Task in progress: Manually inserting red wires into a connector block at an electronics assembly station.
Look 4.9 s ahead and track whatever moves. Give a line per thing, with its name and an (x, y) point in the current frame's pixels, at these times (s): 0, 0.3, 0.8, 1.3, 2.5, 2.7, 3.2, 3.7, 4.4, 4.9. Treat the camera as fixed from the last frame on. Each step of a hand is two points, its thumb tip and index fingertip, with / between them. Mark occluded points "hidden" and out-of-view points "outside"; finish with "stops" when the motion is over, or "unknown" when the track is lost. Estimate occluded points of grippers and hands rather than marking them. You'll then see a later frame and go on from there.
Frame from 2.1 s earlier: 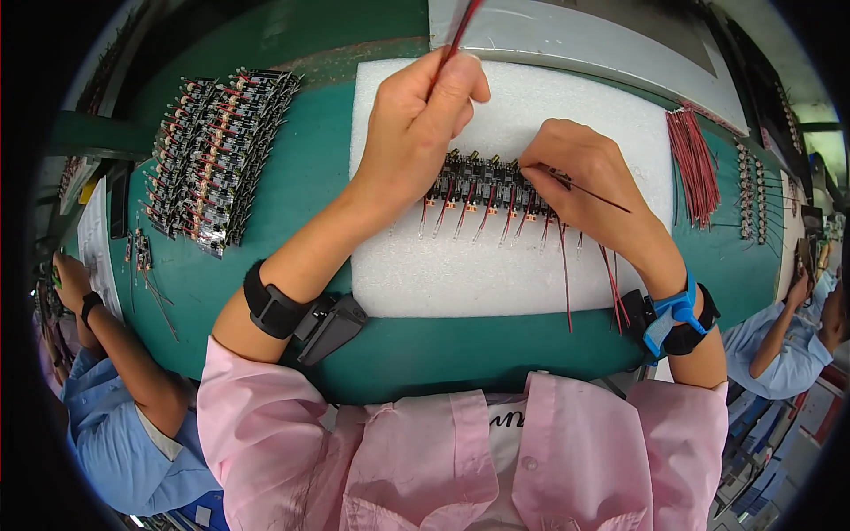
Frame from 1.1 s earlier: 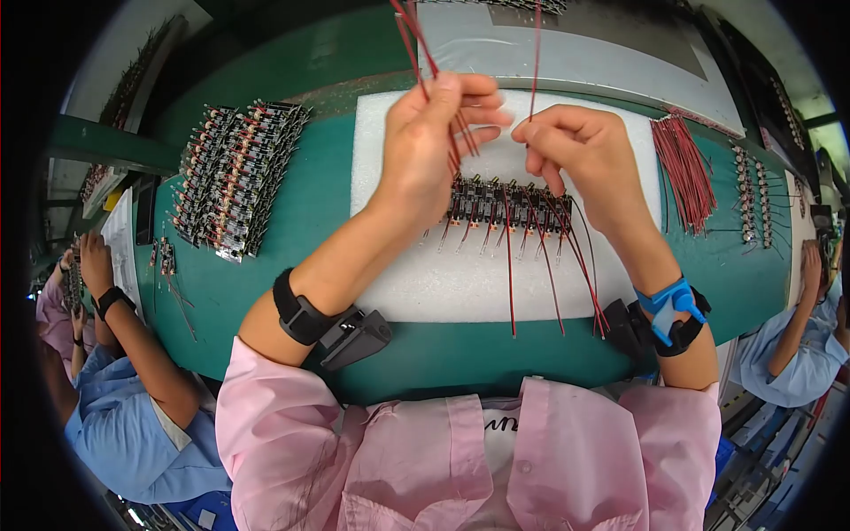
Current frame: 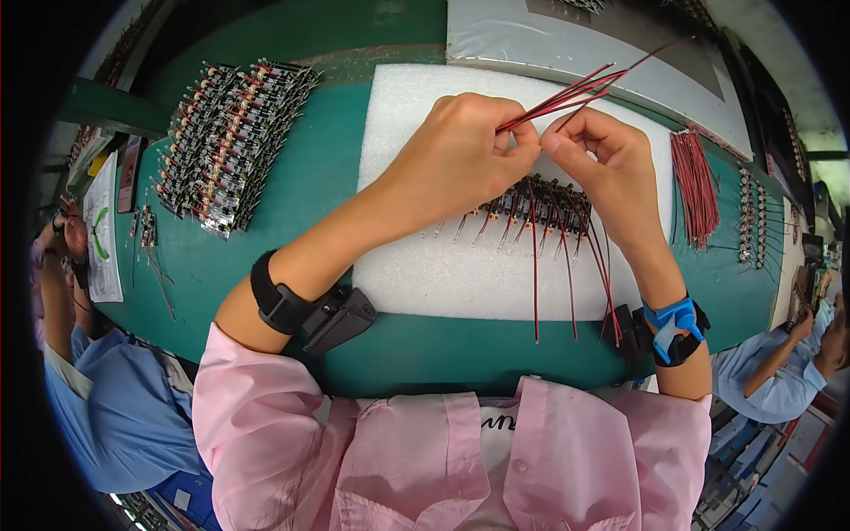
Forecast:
bunch of red wires: (542, 109) (524, 113) (506, 93) (505, 91) (506, 88) (507, 88) (505, 89) (508, 90) (445, 67) (487, 62)
single red wire: (614, 80) (570, 90) (563, 90) (551, 90) (550, 118) (551, 118) (539, 112) (536, 111) (519, 259) (496, 253)
left hand: (530, 147)/(514, 154) (508, 147)/(492, 149) (510, 126)/(485, 134) (507, 124)/(482, 133) (509, 122)/(485, 130) (509, 122)/(485, 130) (506, 121)/(481, 130) (508, 124)/(488, 128) (463, 53)/(499, 84) (505, 45)/(546, 75)
right hand: (547, 139)/(549, 147) (531, 158)/(538, 159) (525, 161)/(535, 161) (516, 161)/(526, 161) (520, 165)/(526, 158) (519, 165)/(524, 158) (516, 163)/(527, 160) (521, 164)/(533, 162) (534, 180)/(532, 174) (531, 130)/(529, 147)

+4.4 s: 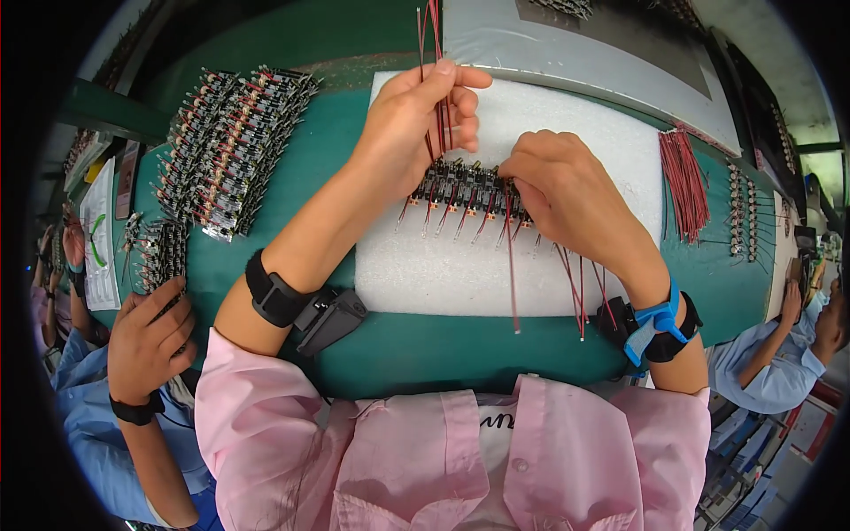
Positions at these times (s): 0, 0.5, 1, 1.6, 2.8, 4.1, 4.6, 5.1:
bunch of red wires: (437, 73) (476, 67) (524, 80) (524, 113) (473, 74) stops
single red wire: hidden (536, 51) (591, 39) (570, 63) (503, 80) stops
left hand: (453, 59)/(488, 88) (493, 51)/(532, 79) (516, 128)/(503, 135) (499, 149)/(487, 147) (488, 99)/(464, 120) stops
right hand: (523, 179)/(521, 174) (519, 131)/(518, 147) (532, 111)/(527, 119) (518, 140)/(519, 137) (492, 155)/(505, 157) stops

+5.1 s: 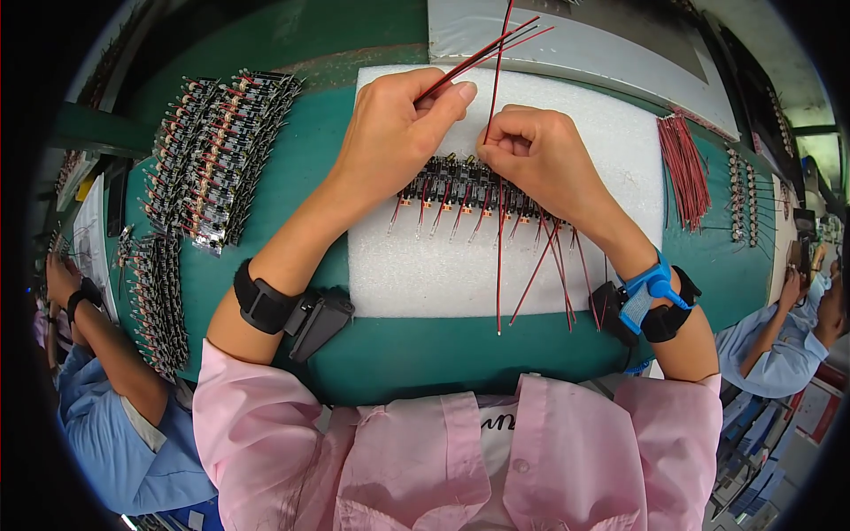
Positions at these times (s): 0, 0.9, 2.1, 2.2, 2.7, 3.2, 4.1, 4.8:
bunch of red wires: (461, 68) (379, 27) (390, 27) (388, 27) (429, 57) (416, 43) (455, 58) (490, 105)
single red wire: (497, 70) (517, 132) (501, 190) (507, 193) (482, 251) stops
single red wire: hidden hidden hidden hidden hidden (454, 32) (535, 26) (535, 36)
left hand: (474, 94)/(451, 115) (405, 32)/(432, 69) (412, 35)/(437, 79) (408, 34)/(437, 77) (449, 39)/(491, 62) (438, 27)/(476, 49) (487, 87)/(468, 106) (482, 131)/(468, 129)
right hand: (487, 151)/(499, 151) (493, 156)/(492, 149) (495, 160)/(492, 154) (496, 163)/(492, 154) (486, 127)/(489, 134) (486, 105)/(475, 129) (492, 101)/(502, 117) (490, 117)/(498, 125)

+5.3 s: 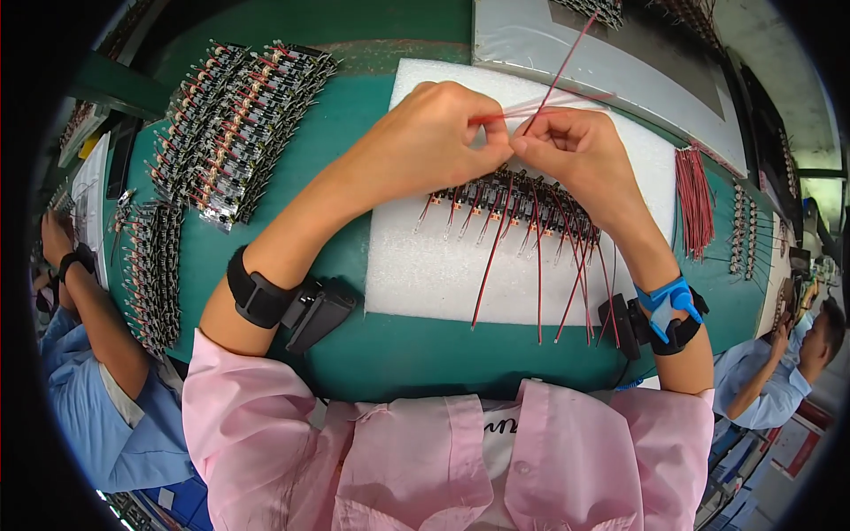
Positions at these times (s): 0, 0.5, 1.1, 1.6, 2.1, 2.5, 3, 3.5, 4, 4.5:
bunch of red wires: (511, 114) (427, 44) (437, 37) (419, 61) (494, 47) (515, 47) (481, 71) (485, 71) (496, 88) (494, 83)
single red wire: (558, 74) (522, 71) (525, 76) (501, 210) hidden hidden hidden hidden hidden (470, 220)
single red wire: hidden hidden hidden hidden hidden hidden (563, 22) (570, 57) (562, 36) (563, 40)
left hand: (498, 143)/(481, 144) (465, 45)/(437, 88) (462, 47)/(433, 95) (444, 31)/(477, 57) (530, 52)/(563, 85) (538, 57)/(568, 78) (519, 94)/(510, 111) (504, 120)/(498, 124) stops
right hand: (517, 147)/(525, 155) (500, 153)/(517, 157) (503, 158)/(516, 160) (513, 176)/(513, 167) (506, 115)/(507, 131) (529, 109)/(529, 124) (532, 80)/(527, 86) (524, 99)/(525, 110) (521, 106)/(519, 115) (523, 104)/(521, 117)

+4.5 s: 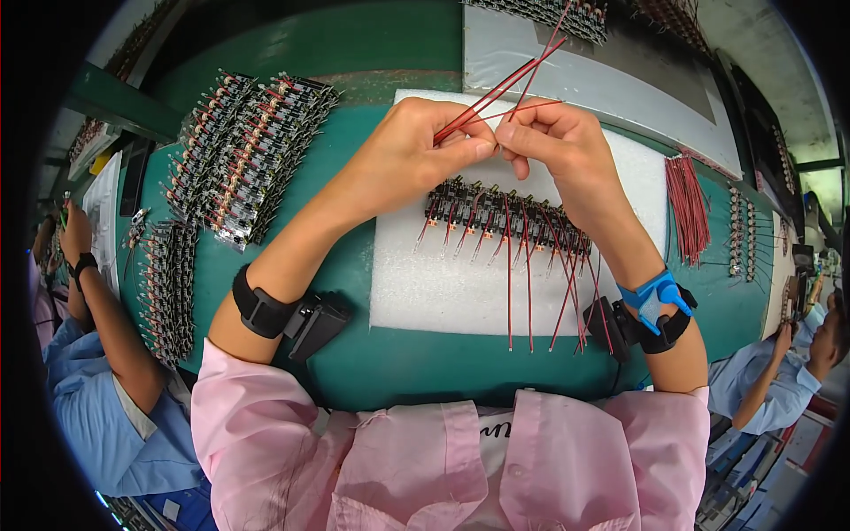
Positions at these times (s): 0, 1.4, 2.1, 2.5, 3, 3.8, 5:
bunch of red wires: (478, 109) (479, 136) (458, 108) (480, 119) (432, 88) (418, 106) hidden
single red wire: (538, 64) (543, 70) (540, 70) (535, 84) (491, 92) (478, 120) (479, 119)
left hand: (489, 149)/(481, 151) (487, 188)/(455, 171) (479, 144)/(474, 151) (471, 155)/(461, 156) (459, 124)/(456, 131) (460, 111)/(444, 126) unknown
right hand: (504, 128)/(504, 140) (506, 142)/(503, 142) (499, 128)/(496, 137) (481, 149)/(488, 156) (476, 170)/(488, 177) (473, 169)/(489, 173) (471, 168)/(479, 162)

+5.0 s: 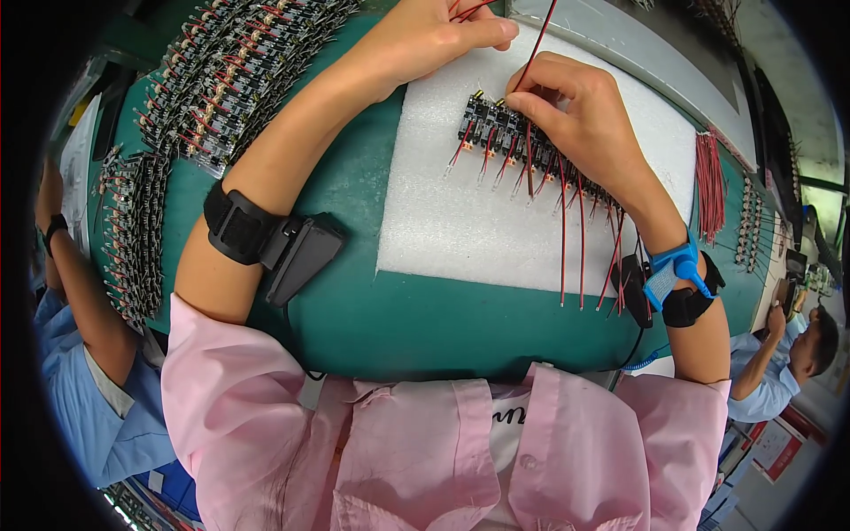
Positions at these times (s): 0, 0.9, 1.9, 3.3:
bunch of red wires: hidden (449, 2) (500, 10) outside
single red wire: (537, 45) (519, 129) (512, 193) (512, 193)
single red wire: hidden hidden (578, 8) (527, 14)
right hand: (514, 98)/(522, 93) (527, 112)/(529, 100) (542, 33)/(538, 44) (496, 93)/(512, 102)

